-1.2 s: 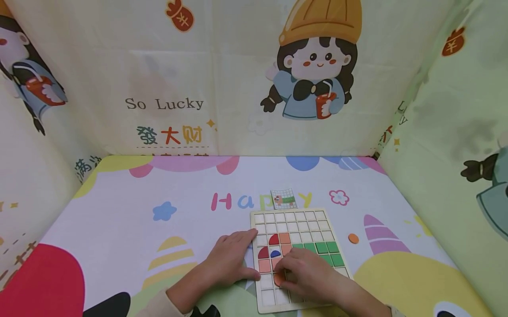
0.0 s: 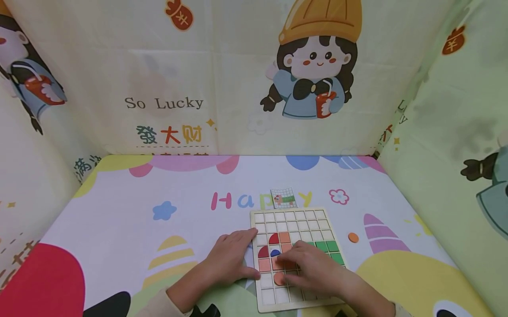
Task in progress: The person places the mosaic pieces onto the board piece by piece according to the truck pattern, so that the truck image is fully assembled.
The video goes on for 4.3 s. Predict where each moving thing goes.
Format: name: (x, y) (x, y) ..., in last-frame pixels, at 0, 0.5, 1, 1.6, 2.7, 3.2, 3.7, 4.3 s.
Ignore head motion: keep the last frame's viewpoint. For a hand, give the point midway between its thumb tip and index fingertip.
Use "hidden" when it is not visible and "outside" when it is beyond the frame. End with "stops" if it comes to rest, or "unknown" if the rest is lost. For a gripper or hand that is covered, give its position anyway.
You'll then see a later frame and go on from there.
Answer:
orange round mosaic piece: (353, 237) (353, 237) (353, 237) hidden (354, 237) (353, 238) (352, 237) (340, 251)
right hand: (277, 274) (278, 274) (303, 257) (332, 244) (354, 240) (353, 241) (352, 240) (339, 253)

